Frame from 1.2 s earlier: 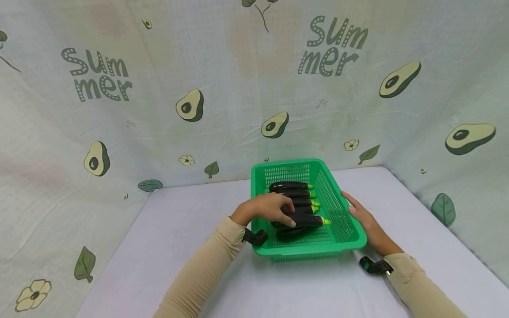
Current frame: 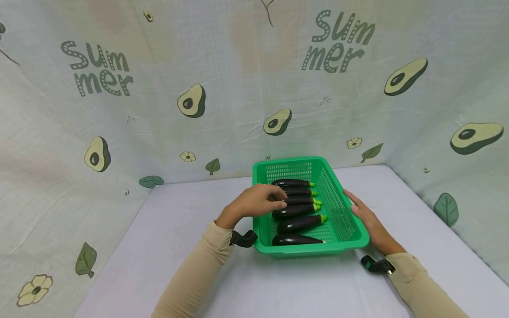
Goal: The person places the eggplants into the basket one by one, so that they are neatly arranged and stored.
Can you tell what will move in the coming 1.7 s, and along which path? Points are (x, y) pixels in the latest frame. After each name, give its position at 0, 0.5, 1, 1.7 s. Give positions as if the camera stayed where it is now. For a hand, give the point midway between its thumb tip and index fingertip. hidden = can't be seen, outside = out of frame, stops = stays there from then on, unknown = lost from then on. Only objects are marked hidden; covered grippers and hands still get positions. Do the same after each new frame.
left hand: (288, 204) (269, 195) (257, 194) (236, 194)

